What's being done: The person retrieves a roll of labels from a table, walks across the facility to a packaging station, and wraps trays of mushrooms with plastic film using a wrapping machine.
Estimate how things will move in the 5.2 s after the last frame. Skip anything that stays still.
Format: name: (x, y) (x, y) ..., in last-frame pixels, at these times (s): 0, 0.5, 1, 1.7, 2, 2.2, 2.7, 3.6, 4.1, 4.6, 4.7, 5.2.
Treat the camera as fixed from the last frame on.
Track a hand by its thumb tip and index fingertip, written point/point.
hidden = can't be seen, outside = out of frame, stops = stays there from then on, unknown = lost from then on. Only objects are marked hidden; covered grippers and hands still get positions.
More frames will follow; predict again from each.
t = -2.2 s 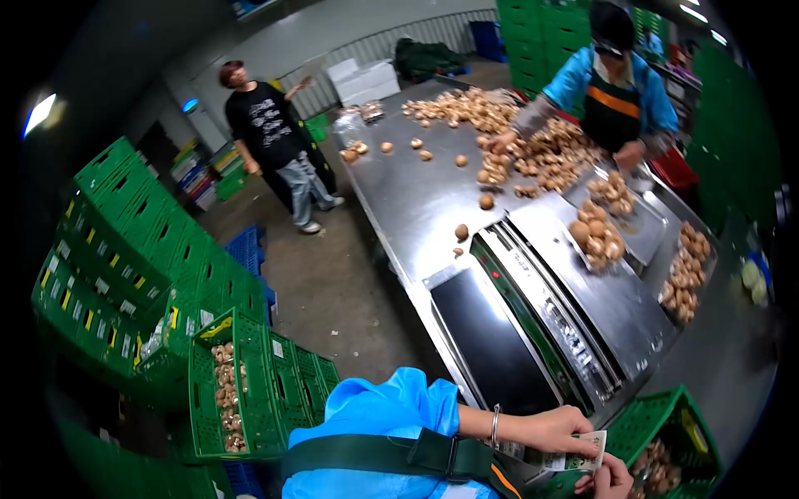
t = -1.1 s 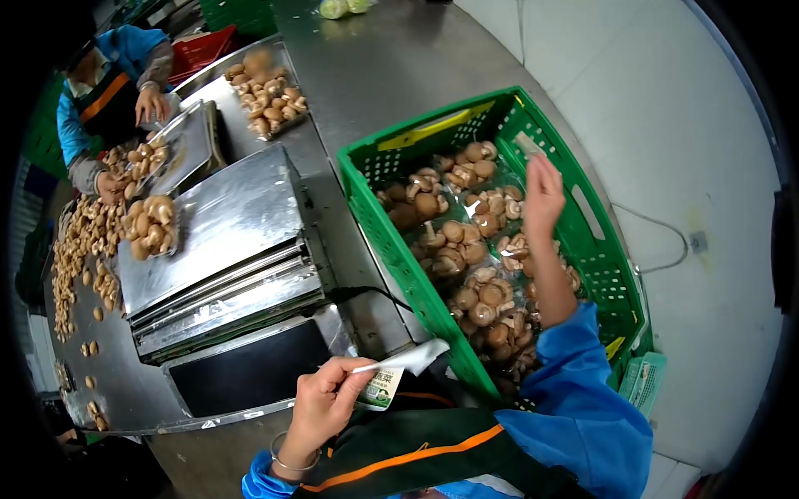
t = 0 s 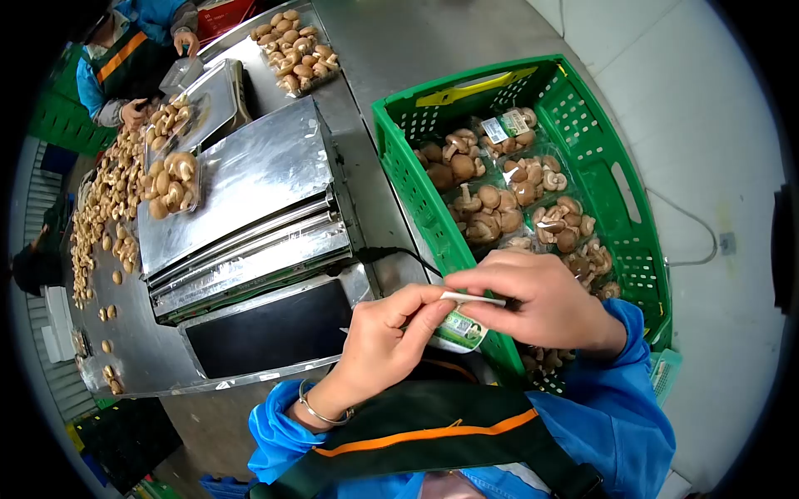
strip of labels on white backing: (462, 321) (393, 308) (444, 388) (408, 347) (483, 376) (461, 376) (482, 345) (497, 379) (409, 368) (462, 388) (482, 379) (497, 349)
left hand: (447, 303)/(451, 297) (397, 345)/(358, 274) (442, 373)/(442, 354) (400, 385)/(412, 342) (484, 386)/(480, 373) (470, 356)/(459, 360) (480, 326)/(475, 327) (488, 395)/(489, 376) (405, 393)/(397, 337) (451, 381)/(457, 372) (469, 373)/(473, 363) (482, 369)/(480, 330)
right hand: (473, 306)/(460, 281) (461, 152)/(470, 137) (483, 386)/(455, 352) (498, 231)/(516, 202) (528, 373)/(526, 345) (614, 192)/(608, 181) (516, 328)/(511, 306) (552, 345)/(546, 320) (526, 274)/(549, 239) (505, 308)/(518, 271) (511, 310)/(520, 274) (580, 219)/(584, 209)

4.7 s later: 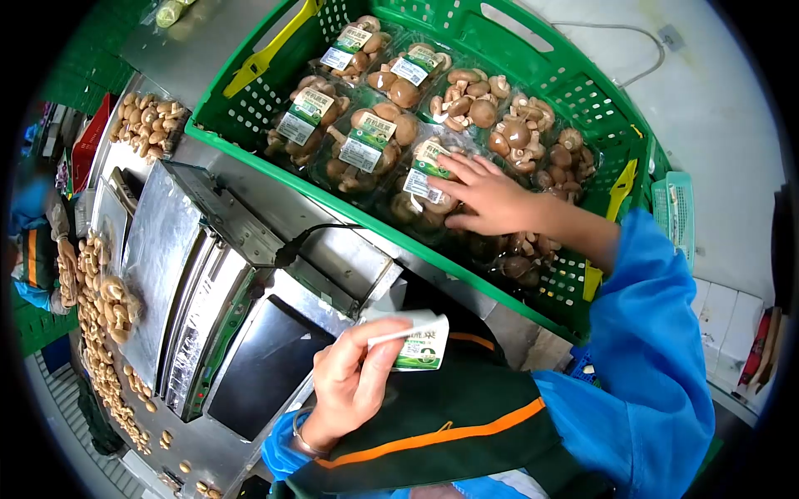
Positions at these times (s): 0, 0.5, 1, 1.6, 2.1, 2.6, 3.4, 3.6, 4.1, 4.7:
strip of labels on white backing: (415, 342) (417, 293) (477, 347) (434, 329) (419, 351) (449, 398) (443, 370) (499, 364) (378, 343) (411, 327)
green and white label: hidden hidden hidden hidden (518, 215) (510, 216) (498, 217) stops
green and white label: hidden hidden hidden hidden hidden hidden (538, 266) (545, 239) stops
left hand: (392, 342)/(393, 327) (405, 330)/(385, 281) (460, 359)/(449, 337) (421, 372)/(426, 334) (422, 370)/(418, 343) (442, 407)/(437, 399) (429, 390)/(425, 360) (480, 378)/(475, 360) (380, 393)/(359, 341) (409, 359)/(400, 325)
right hand: (447, 225)/(434, 179) (476, 82)/(476, 70) (513, 302)/(493, 259) (541, 138)/(548, 99) (528, 213)/(527, 203) (511, 311)/(502, 265) (534, 285)/(532, 257) (563, 331)/(549, 306) (560, 142)/(556, 124) (465, 145)/(462, 140)

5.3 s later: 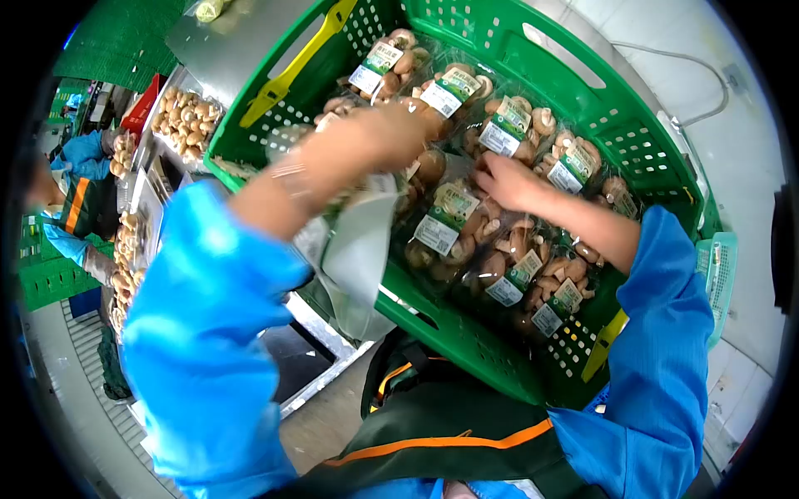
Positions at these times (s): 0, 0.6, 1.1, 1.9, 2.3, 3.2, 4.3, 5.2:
strip of labels on white backing: (350, 256) (348, 214) (340, 206) (283, 444) (233, 488) (285, 430) hidden hidden
clear tray of mushrooms: (148, 296) (148, 296) (148, 296) (148, 296) (148, 296) (148, 296) (158, 316) (125, 373)
clear plastic film: hidden hidden hidden hidden hidden hidden (188, 359) (133, 415)
left hand: (408, 151)/(415, 138) (395, 129)/(393, 121) (390, 125)/(386, 98) (258, 461)/(259, 451) (263, 459)/(258, 452) (281, 419)/(289, 416) (166, 342)/(146, 326) (131, 419)/(135, 424)
right hand: (477, 174)/(487, 172) (479, 179)/(487, 173) (479, 186)/(474, 155) (369, 183)/(365, 156) (256, 473)/(239, 462) outside (163, 329)/(139, 291) (136, 369)/(136, 379)

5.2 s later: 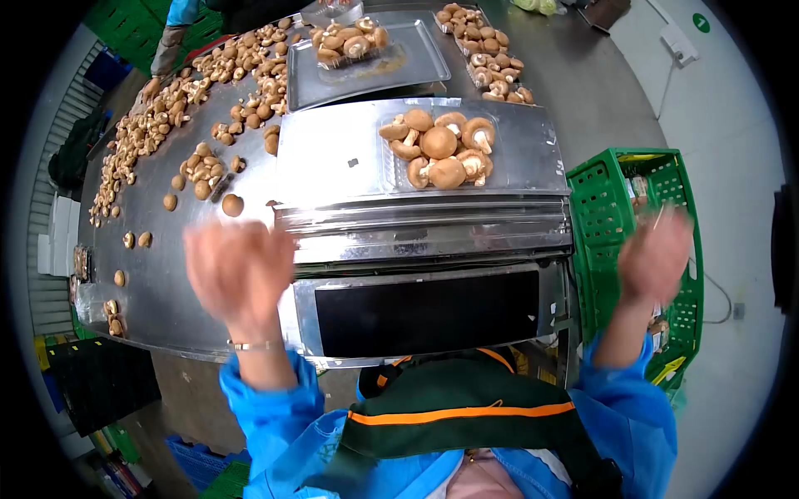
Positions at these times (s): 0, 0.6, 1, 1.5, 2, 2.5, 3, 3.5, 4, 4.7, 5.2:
clear tray of mushrooms: (439, 150) (441, 156) (463, 321) (439, 346) (451, 370) (654, 194) (647, 189) stops
clear tray of mushrooms: (348, 42) (348, 42) (348, 42) (348, 42) (348, 42) (348, 42) (355, 45) (447, 152) (443, 156) (441, 147) (460, 314)
clear plastic film: (449, 231) (440, 171) (458, 295) (440, 347) (480, 344) hidden hidden hidden hidden hidden hidden
clear plastic film: hidden hidden hidden hidden hidden hidden hidden (448, 233) (444, 245) (443, 168) (459, 283)
left hand: (199, 213)/(222, 234) (390, 107)/(409, 129) (376, 296)/(404, 284) (327, 334)/(343, 341) (451, 346)/(457, 338) (320, 52)/(313, 49) (314, 61)/(314, 60) (384, 179)/(379, 168) (346, 244)/(340, 256) (401, 101)/(414, 114) (386, 270)/(419, 259)
right hand: (660, 235)/(663, 242) (492, 110)/(471, 131) (541, 269)/(506, 267) (545, 322)/(539, 339) (528, 382)/(508, 356) (672, 208)/(664, 207) (678, 179)/(681, 177) (491, 201)/(499, 151) (542, 234)/(549, 249) (476, 100)/(461, 112) (539, 260)/(507, 256)

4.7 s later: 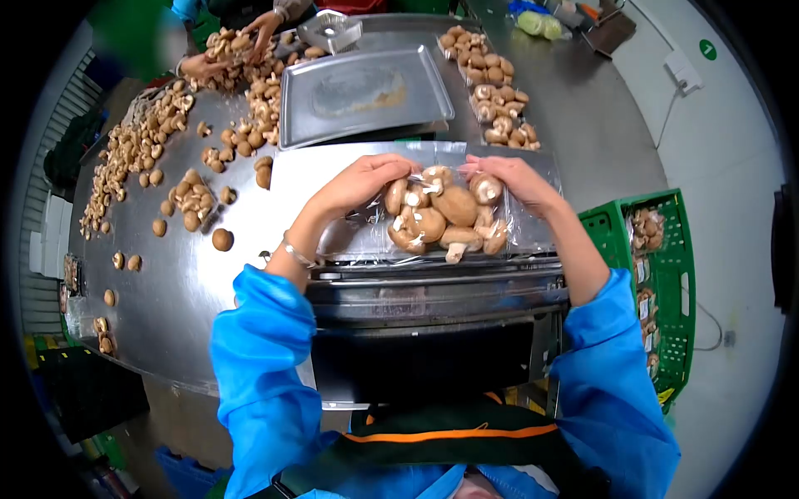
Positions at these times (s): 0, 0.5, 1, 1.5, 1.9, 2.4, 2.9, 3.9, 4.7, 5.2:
clear tray of mushrooms: (446, 215) (459, 401) (447, 362) (417, 425) (622, 410) (643, 269) (650, 274) stops
clear tray of mushrooms: (511, 135) (511, 135) (511, 135) (511, 135) (511, 135) (511, 135) (511, 135) (516, 105) (439, 215) (439, 215)
clear plastic film: (446, 231) (460, 372) (442, 362) (425, 420) (625, 410) hidden hidden hidden hidden hidden
clear plastic film: hidden hidden hidden hidden hidden hidden hidden hidden (445, 307) (457, 374)
left hand: (404, 156)/(417, 167) (390, 378)/(420, 342) (351, 344)/(361, 348) (406, 403)/(412, 406) (605, 395)/(614, 380) (535, 318)/(536, 310) (434, 277)/(435, 273) (324, 325)/(321, 310) (358, 309)/(327, 291) (267, 400)/(269, 422)
right hand: (485, 155)/(467, 164) (540, 347)/(507, 331) (526, 353)/(519, 364) (461, 415)/(450, 405) (670, 393)/(660, 361) (672, 272)/(660, 278) (649, 171)/(646, 164) (561, 136)/(559, 130) (533, 286)/(548, 283) (609, 343)/(614, 360)

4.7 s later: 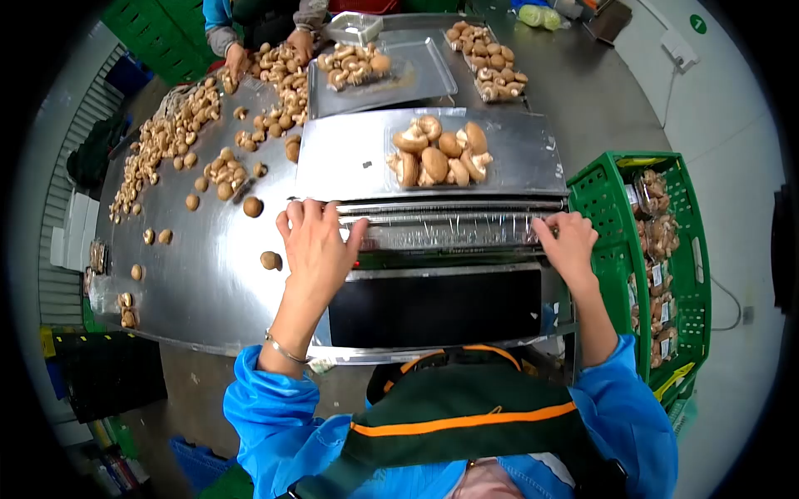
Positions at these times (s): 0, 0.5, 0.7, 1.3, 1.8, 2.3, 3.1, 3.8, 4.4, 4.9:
clear tray of mushrooms: (438, 153) (438, 153) (438, 153) (443, 179) (449, 293) (433, 367) (684, 292) (668, 269) stops
clear tray of mushrooms: (353, 65) (353, 65) (353, 65) (353, 65) (353, 65) (353, 65) (353, 65) (379, 67) (440, 140) (450, 155)
clear plastic film: (447, 231) (448, 252) (430, 126) (443, 178) (441, 291) (436, 357) hidden hidden hidden hidden
left hand: (369, 225)/(343, 210) (277, 276)/(275, 306) (283, 77)/(310, 64) (379, 142)/(402, 151) (364, 284)/(373, 294) (397, 348)/(404, 353) (316, 79)/(313, 82) (361, 78)/(357, 79) (392, 143)/(385, 138) (366, 232)/(350, 204)
right hand: (531, 221)/(547, 222) (604, 252)/(613, 273) (571, 62)/(555, 56) (496, 136)/(475, 155) (524, 271)/(508, 274) (477, 362)/(477, 350) (701, 287)/(695, 283) (689, 223)/(693, 217) unknown

